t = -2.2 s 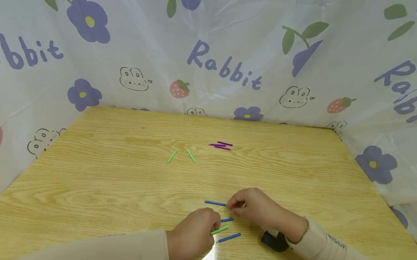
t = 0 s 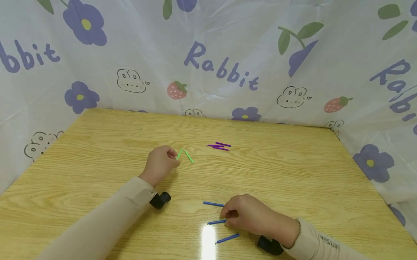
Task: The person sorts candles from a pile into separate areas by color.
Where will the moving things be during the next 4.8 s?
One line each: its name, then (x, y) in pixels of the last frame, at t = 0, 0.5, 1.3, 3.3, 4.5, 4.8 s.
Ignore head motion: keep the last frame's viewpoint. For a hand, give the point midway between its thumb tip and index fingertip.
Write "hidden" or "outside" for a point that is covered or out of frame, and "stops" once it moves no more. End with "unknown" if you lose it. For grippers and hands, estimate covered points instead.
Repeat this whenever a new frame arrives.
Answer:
left hand: (173, 159) (174, 159) (173, 158) (171, 153) (189, 165) (197, 174)

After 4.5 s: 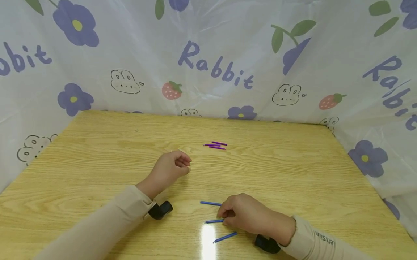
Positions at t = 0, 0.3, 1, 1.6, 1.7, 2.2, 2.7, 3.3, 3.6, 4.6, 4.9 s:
blue candle: (217, 221) (217, 221) (217, 221) (217, 221) (217, 221) (217, 221) (216, 219) (216, 219) (216, 220) (228, 205) (233, 195)
left hand: (185, 166) (193, 174) (203, 191) (204, 198) stops
right hand: (216, 220) (215, 219) (215, 220) (215, 219) (215, 219) (215, 218) (215, 218) (215, 219) (216, 220) (228, 205) (231, 194)

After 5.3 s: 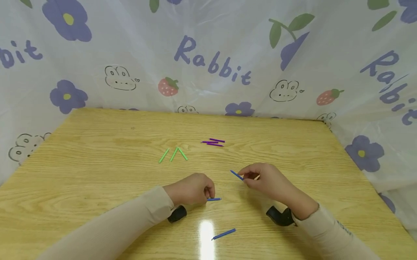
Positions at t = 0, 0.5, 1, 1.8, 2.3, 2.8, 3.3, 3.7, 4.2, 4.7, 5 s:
blue candle: (238, 176) (248, 166) (252, 160) (256, 154) stops
right hand: (235, 176) (244, 167) (248, 162) (252, 155) (253, 155) (252, 155) (251, 155) (251, 155) (251, 153) (241, 163) (233, 175)

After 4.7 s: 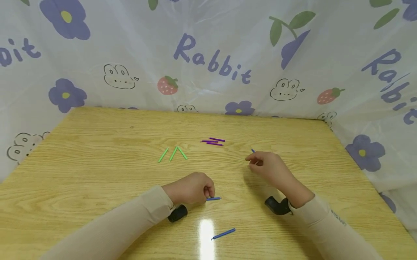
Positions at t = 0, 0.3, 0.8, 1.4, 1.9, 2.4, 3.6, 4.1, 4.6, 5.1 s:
blue candle: (224, 233) (224, 233) (224, 233) (224, 233) (223, 233) (223, 234) (223, 229) (227, 213) (237, 186) (247, 167)
right hand: (241, 163) (233, 174) (220, 202) (217, 228) (220, 230) (221, 231) (223, 228) (226, 212) (234, 186) (244, 169)

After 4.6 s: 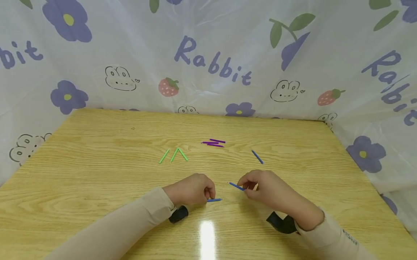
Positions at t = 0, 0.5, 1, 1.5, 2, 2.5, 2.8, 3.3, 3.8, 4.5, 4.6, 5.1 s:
blue candle: (212, 200) (211, 200) (211, 201) (212, 200) (212, 200) (212, 200) (212, 200) (211, 200) (212, 200) (212, 197) (213, 195) (219, 180)
blue candle: (238, 187) (247, 168) (252, 161) (259, 156) (261, 155) stops
right hand: (235, 187) (244, 170) (248, 163) (254, 157) stops

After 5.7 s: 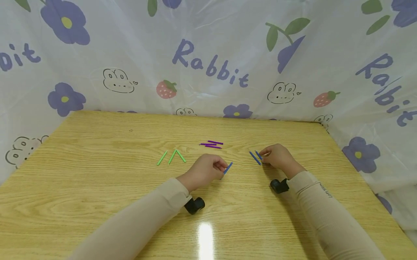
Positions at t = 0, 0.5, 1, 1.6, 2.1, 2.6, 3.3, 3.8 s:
blue candle: (227, 169) (232, 162) (237, 153) (243, 151) (246, 153) (246, 154) (247, 156) (247, 157)
left hand: (219, 172) (225, 164) (231, 156) (237, 153) (240, 155) stops

